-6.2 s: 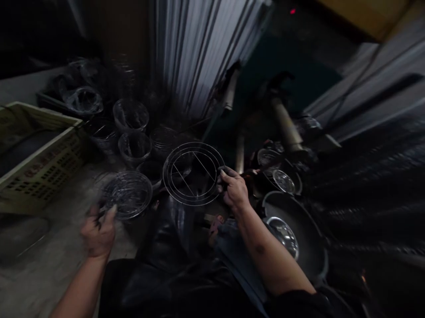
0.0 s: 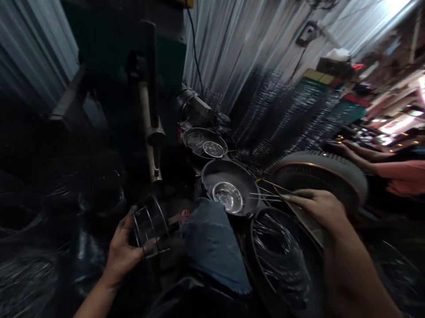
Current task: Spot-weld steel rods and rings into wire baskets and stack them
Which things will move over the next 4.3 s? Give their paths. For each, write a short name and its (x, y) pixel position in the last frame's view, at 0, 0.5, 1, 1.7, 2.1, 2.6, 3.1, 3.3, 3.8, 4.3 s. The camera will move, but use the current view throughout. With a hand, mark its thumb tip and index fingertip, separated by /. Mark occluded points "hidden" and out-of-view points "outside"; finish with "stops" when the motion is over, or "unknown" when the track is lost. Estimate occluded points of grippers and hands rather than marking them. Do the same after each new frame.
round wire basket: (150, 225) (149, 197) (150, 194) (147, 186) (148, 185) (150, 186) (150, 186) (145, 188) stops
bent steel handle rods: (274, 193) (175, 172) (171, 172) (170, 168) (170, 166) (171, 165) (172, 166) (182, 164) (170, 169) (169, 168)
left hand: (153, 235)/(135, 208) (153, 207)/(136, 182) (153, 202)/(135, 177) (152, 195)/(135, 171) (152, 193)/(134, 169) (152, 194)/(136, 170) (153, 195)/(135, 171) (151, 196)/(132, 173) (150, 194)/(131, 170) (150, 189)/(131, 168)
right hand: (284, 196)/(288, 197) (183, 170)/(186, 172) (180, 169)/(186, 168) (178, 163)/(183, 163) (178, 162)/(184, 162) (178, 161)/(183, 161) (182, 160)/(183, 159) (199, 157)/(201, 157) (174, 169)/(179, 169) (175, 165)/(180, 166)

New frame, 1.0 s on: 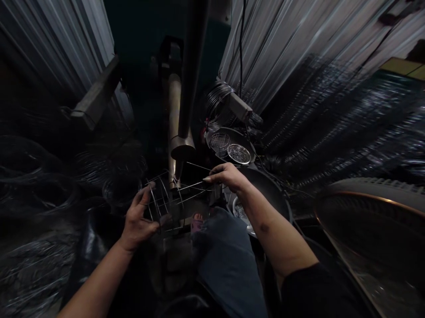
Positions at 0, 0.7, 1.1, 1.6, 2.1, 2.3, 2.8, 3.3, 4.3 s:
round wire basket: (166, 205) (164, 194) (165, 193) (167, 194) (167, 194) (162, 196) (163, 196) (163, 192) (167, 191)
bent steel handle rods: (193, 182) (192, 176) (192, 174) (193, 173) (194, 174) (206, 173) (192, 179) (191, 177) (193, 174)
left hand: (169, 214)/(153, 183) (168, 205)/(153, 175) (169, 202)/(153, 172) (168, 203)/(155, 173) (169, 204)/(154, 174) (167, 206)/(150, 177) (167, 203)/(150, 173) (167, 198)/(150, 170) (170, 196)/(155, 170)
right hand: (204, 180)/(210, 179) (202, 173)/(207, 172) (202, 172)/(208, 170) (202, 170)/(207, 169) (207, 169)/(208, 167) (229, 169)/(230, 167) (197, 181)/(202, 181) (198, 176)/(203, 176) (198, 172)/(203, 172)

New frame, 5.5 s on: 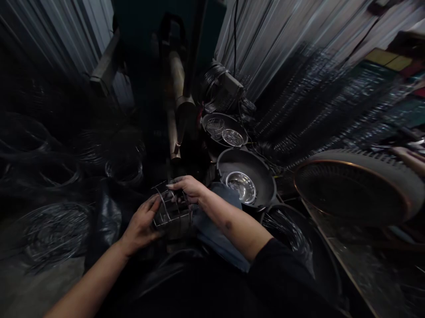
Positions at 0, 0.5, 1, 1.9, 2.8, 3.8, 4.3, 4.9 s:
round wire basket: (170, 204) (171, 181) (170, 173) (167, 158) (168, 158) hidden hidden (163, 172)
bent steel handle rods: (188, 191) (198, 161) (196, 152) (192, 141) (193, 140) (190, 138) (190, 134) (186, 142)
left hand: (165, 225)/(163, 194) (172, 198)/(155, 173) (172, 191)/(156, 166) (173, 175)/(157, 150) (175, 174)/(157, 148) unknown
right hand: (165, 186)/(170, 188) (192, 165)/(191, 168) (192, 150)/(195, 153) (187, 136)/(190, 142) (189, 134)/(192, 141) (184, 129)/(190, 136) (184, 130)/(189, 134) (181, 144)/(186, 146)

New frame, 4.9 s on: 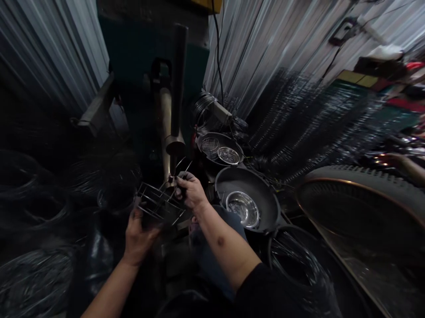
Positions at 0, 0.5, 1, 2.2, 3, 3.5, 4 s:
round wire basket: (158, 205) (162, 215) (165, 194) (166, 188) (169, 261) (175, 294) (185, 279)
bent steel handle rods: (181, 172) (189, 183) (189, 170) (189, 166) (177, 216) (173, 191) (171, 182)
left hand: (164, 220)/(143, 198) (169, 229)/(145, 207) (174, 209)/(153, 184) (175, 205)/(154, 182) (171, 228)/(170, 214) (164, 205)/(166, 190) (162, 190)/(165, 187)
right hand: (175, 176)/(181, 176) (182, 183)/(183, 185) (184, 161)/(188, 165) (183, 160)/(188, 162) (169, 255)/(165, 244) (184, 194)/(179, 190) (181, 183)/(179, 183)

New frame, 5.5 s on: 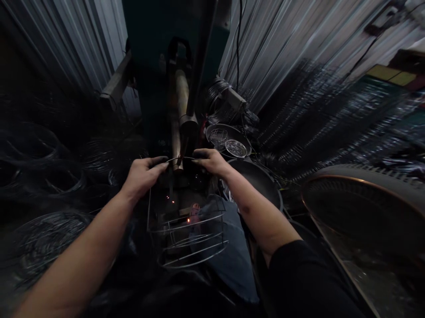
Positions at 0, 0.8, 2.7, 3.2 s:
right hand: (190, 161)/(191, 156) (198, 161)/(200, 159) (248, 197)/(251, 194) (242, 197)/(243, 198)

